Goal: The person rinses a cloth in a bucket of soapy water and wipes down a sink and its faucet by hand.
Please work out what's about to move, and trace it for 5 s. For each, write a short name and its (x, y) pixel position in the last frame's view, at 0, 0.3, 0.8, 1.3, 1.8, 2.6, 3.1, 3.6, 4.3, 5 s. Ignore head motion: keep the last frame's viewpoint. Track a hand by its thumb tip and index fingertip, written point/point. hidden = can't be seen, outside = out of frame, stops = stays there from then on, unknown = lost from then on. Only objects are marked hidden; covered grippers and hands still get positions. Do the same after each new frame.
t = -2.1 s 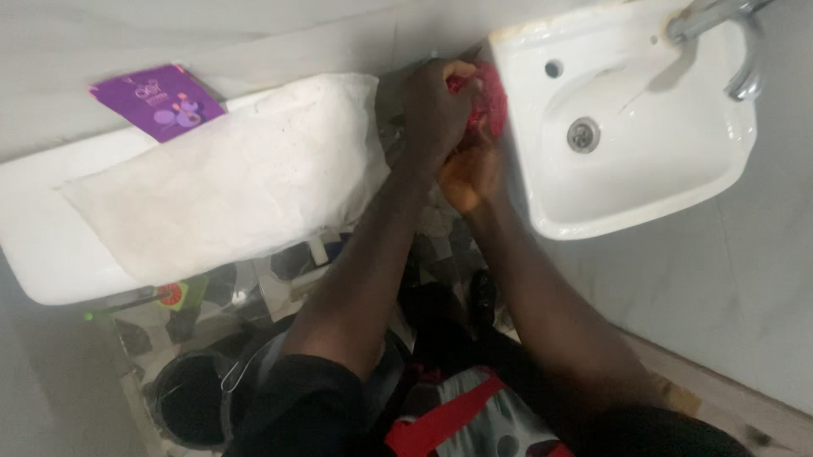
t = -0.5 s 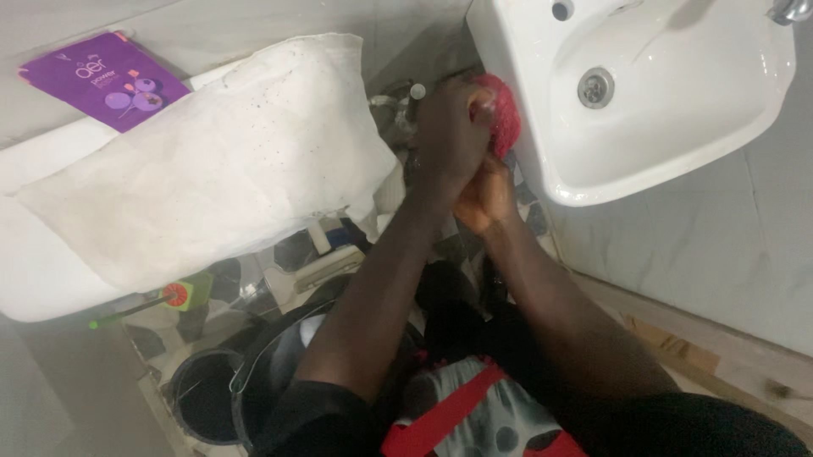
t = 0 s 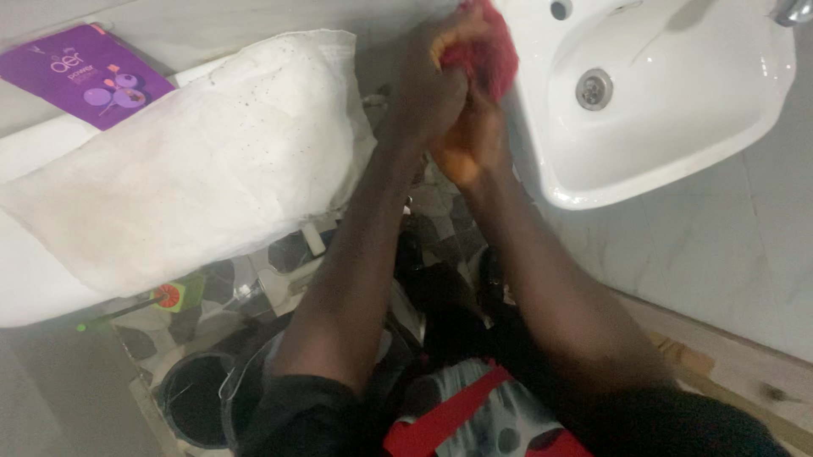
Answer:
red cloth: (489, 53) (486, 74) (487, 94) (487, 84) (503, 70) (506, 190) (490, 174) (540, 150) (570, 151) (554, 156)
left hand: (455, 56)/(483, 23) (476, 77)/(488, 44) (467, 63)/(460, 54) (463, 69)/(467, 49) (476, 60)/(482, 40) (482, 180)/(478, 181) (471, 188)/(466, 176) (525, 191)/(524, 151) (550, 197)/(543, 157) (545, 186)/(534, 159)
right hand: (470, 76)/(441, 62) (482, 87)/(450, 74) (489, 111)/(452, 101) (478, 108)/(446, 98) (494, 91)/(450, 77) (513, 197)/(492, 210) (490, 174)/(488, 160) (528, 147)/(512, 146) (599, 134)/(573, 137) (554, 150)/(540, 143)

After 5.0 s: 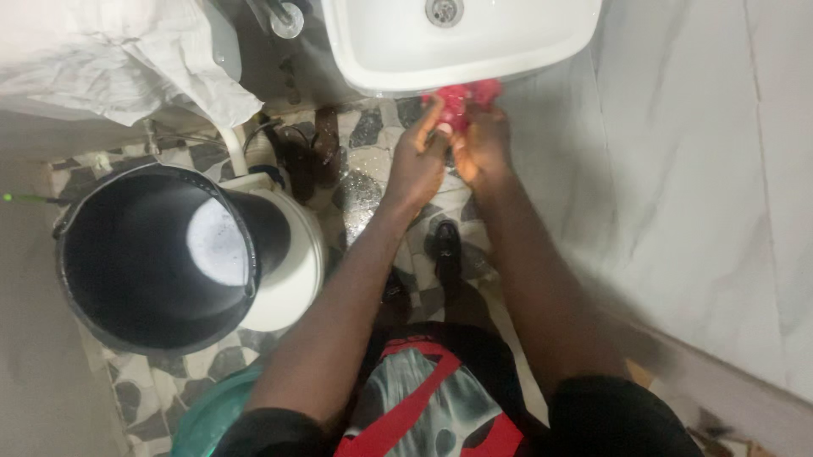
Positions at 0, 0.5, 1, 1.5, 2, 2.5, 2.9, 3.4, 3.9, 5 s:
red cloth: (461, 102) (496, 91) (426, 109) (465, 106) (361, 114) (455, 106) (351, 95) (431, 83) (392, 99) (421, 109)
left hand: (437, 129)/(436, 103) (468, 128)/(468, 97) (406, 137)/(394, 109) (420, 128)/(410, 101) (306, 117)/(320, 97) (405, 111)/(419, 103) (333, 114)/(339, 99) (411, 89)/(426, 76) (381, 122)/(386, 90) (411, 120)/(392, 84)
right hand: (467, 97)/(455, 91) (497, 81)/(490, 69) (422, 108)/(426, 113) (461, 107)/(467, 80) (364, 121)/(345, 110) (438, 128)/(452, 103) (360, 91)/(354, 104) (420, 87)/(424, 65) (399, 108)/(412, 55) (418, 131)/(422, 89)

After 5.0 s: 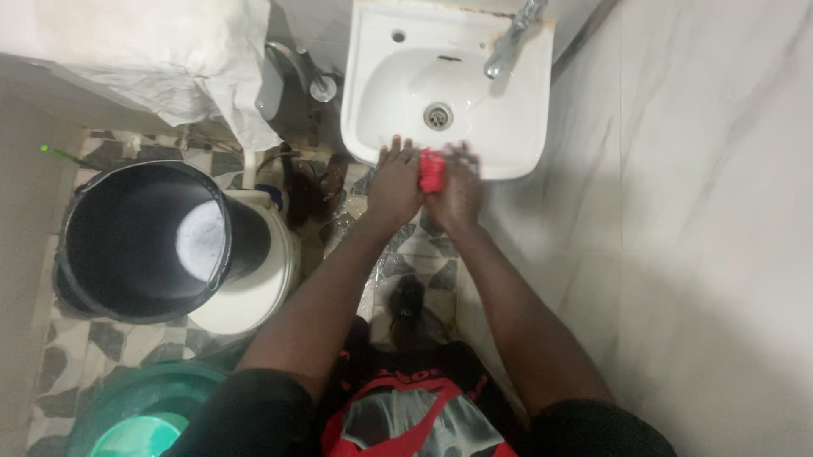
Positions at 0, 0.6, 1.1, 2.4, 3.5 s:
red cloth: (432, 170) (417, 113) (433, 91) (413, 74) (198, 155)
left hand: (423, 175)/(415, 146) (395, 88)/(413, 96) (446, 111)/(451, 65) (406, 51)/(419, 63) (167, 135)/(147, 130)
right hand: (425, 186)/(437, 156) (424, 99)/(406, 93) (429, 63)/(412, 74) (434, 50)/(430, 39) (202, 139)/(216, 141)

